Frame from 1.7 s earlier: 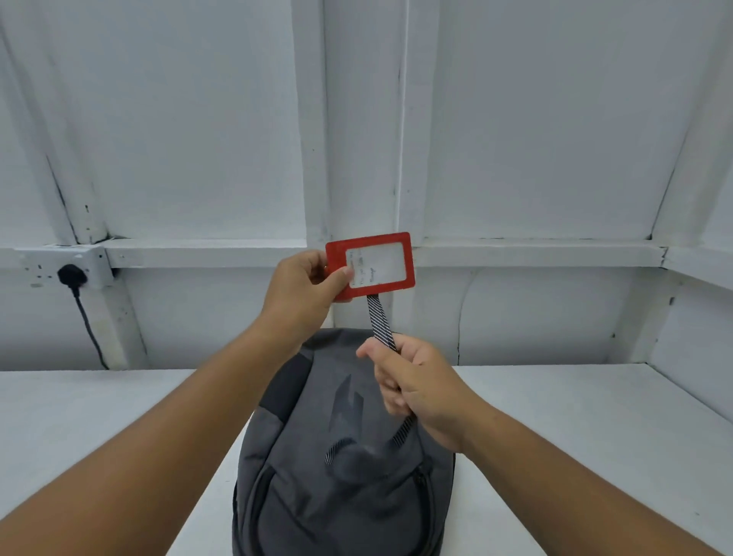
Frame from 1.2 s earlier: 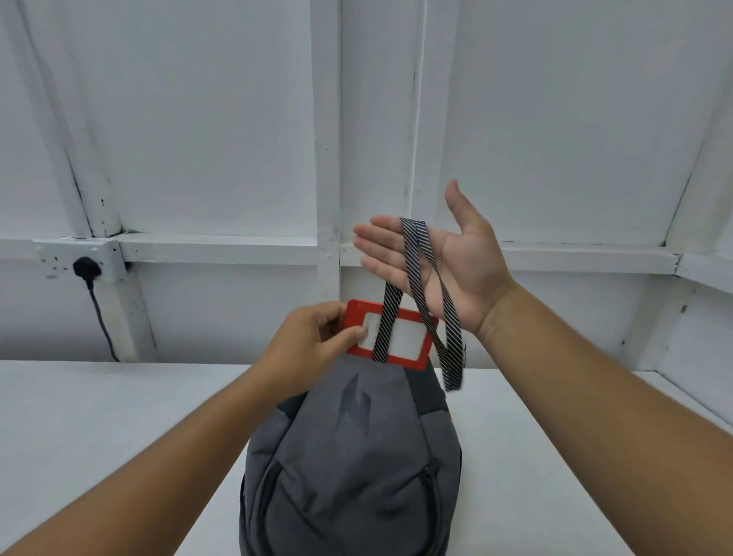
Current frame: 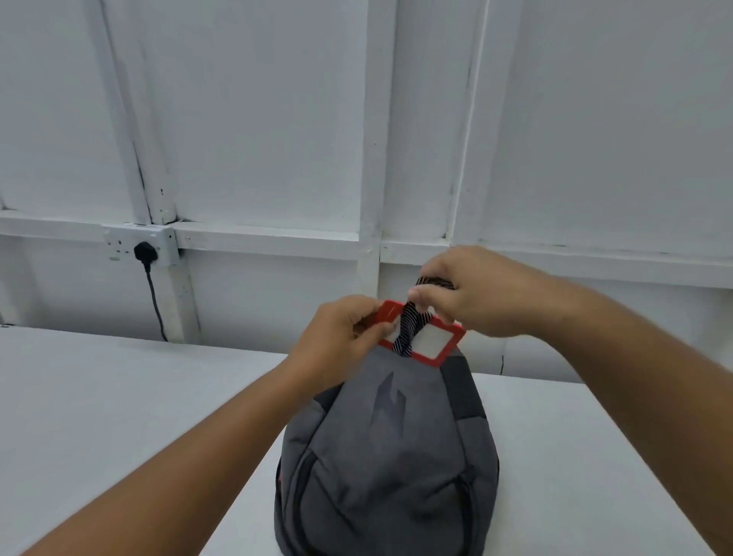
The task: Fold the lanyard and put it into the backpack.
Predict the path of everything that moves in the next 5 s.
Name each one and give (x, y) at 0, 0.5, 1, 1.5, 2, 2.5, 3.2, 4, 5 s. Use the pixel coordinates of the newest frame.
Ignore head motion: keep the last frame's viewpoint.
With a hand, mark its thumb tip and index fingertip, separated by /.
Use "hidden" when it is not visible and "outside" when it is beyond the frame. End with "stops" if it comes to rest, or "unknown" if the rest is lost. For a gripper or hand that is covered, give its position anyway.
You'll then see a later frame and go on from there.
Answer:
striped lanyard with red badge holder: (415, 330) (399, 295) (414, 299) (416, 319) (402, 331) (384, 352) (397, 449) hidden hidden
dark gray backpack: (387, 459) (387, 459) (387, 459) (387, 459) (387, 459) (389, 453) (388, 427) (384, 424) (392, 457)
left hand: (388, 326)/(393, 323) (371, 297)/(378, 289) (386, 309)/(389, 298) (378, 341)/(386, 310) (383, 333)/(388, 324) (366, 355)/(371, 346) (370, 468)/(377, 459) (412, 427)/(404, 412) (352, 484)/(356, 462)
right hand: (404, 289)/(425, 313) (401, 318)/(394, 314) (405, 314)/(391, 307) (411, 322)/(400, 318) (409, 330)/(408, 320) outside/(393, 534) (427, 315)/(421, 329) (425, 330)/(422, 347) (408, 510)/(404, 495)

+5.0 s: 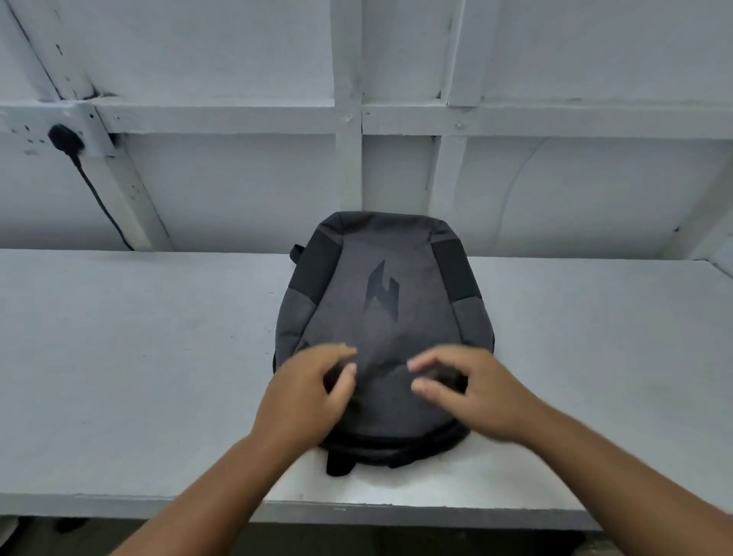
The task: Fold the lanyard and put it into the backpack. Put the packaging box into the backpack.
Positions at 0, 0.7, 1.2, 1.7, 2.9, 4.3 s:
left hand: (352, 366)/(355, 346) (414, 240)/(404, 217) outside unknown
right hand: (412, 383)/(407, 370) (425, 224)/(425, 210) outside unknown

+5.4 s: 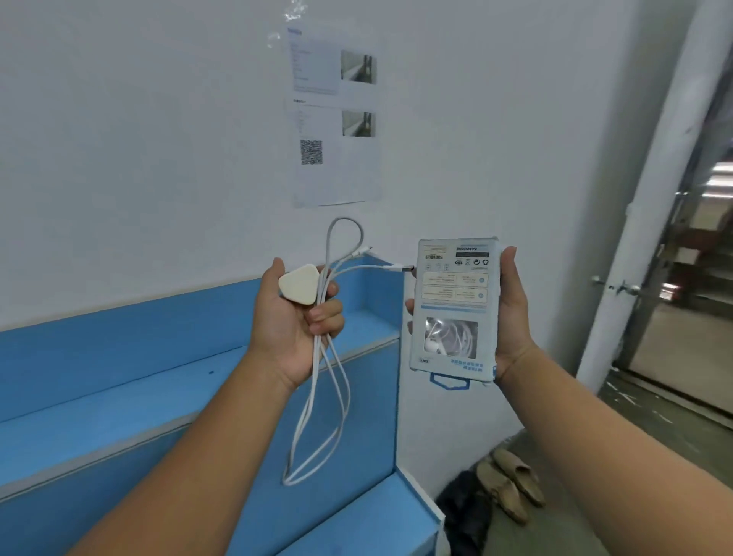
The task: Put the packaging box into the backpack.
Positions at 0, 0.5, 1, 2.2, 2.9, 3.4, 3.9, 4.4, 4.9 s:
white and blue packaging box: (456, 310) outside hidden hidden hidden hidden hidden hidden hidden
white charging cable with plug: (321, 332) (702, 403) hidden hidden hidden hidden hidden hidden hidden
left hand: (288, 259)/(325, 280) outside unknown
right hand: (503, 249)/(426, 258) outside unknown

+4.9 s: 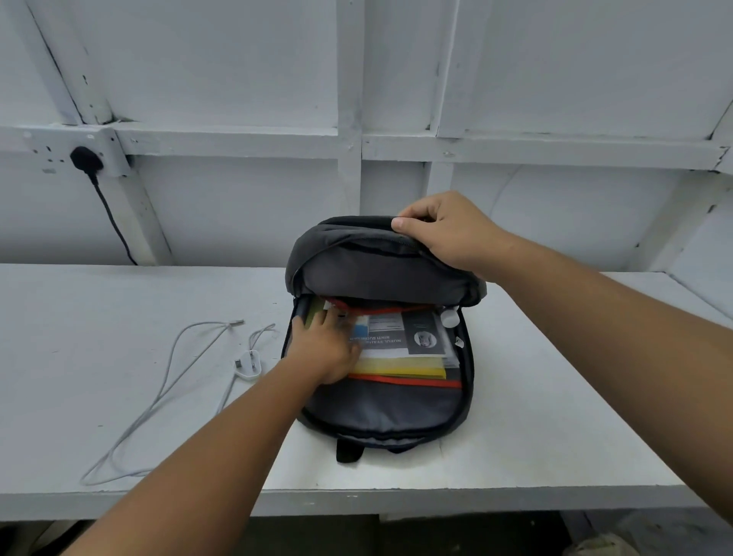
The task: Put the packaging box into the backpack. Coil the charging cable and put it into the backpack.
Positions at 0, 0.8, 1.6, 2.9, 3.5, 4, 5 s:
white charging cable with plug: (178, 384) (178, 384) (178, 384) (140, 408) (130, 391) (127, 301) (40, 300)
left hand: (358, 338)/(353, 311) (302, 292)/(311, 296) (343, 419)/(347, 387) (261, 352)/(263, 346) (189, 324)/(195, 330) (196, 244)/(125, 214) (154, 194)/(171, 182)
right hand: (395, 218)/(388, 229) (394, 265)/(385, 270) (387, 432)/(369, 405) (381, 418)/(379, 411) (294, 386)/(296, 395) (203, 279)/(195, 291) (194, 348)/(183, 359)

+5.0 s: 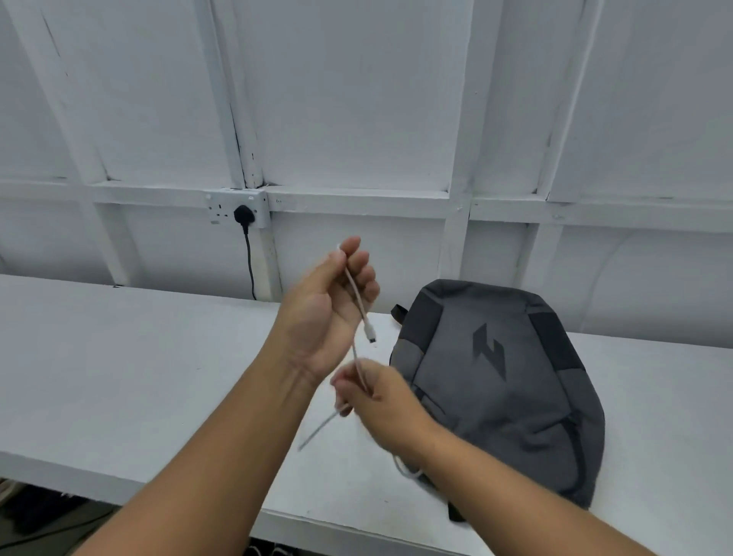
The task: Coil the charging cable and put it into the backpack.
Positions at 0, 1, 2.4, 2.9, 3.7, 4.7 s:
white charging cable with plug: (357, 338) (346, 306) (364, 305) (337, 280) (306, 275) (337, 314)
left hand: (343, 253)/(362, 244) (316, 228)/(344, 226) (345, 276)/(367, 308) (357, 239)/(357, 261) (280, 235)/(306, 247) (326, 308)/(339, 354)
right hand: (341, 383)/(336, 392) (360, 372)/(349, 386) (375, 319)/(374, 341) (345, 371)/(335, 383) (352, 392)/(361, 410) (384, 319)/(389, 338)

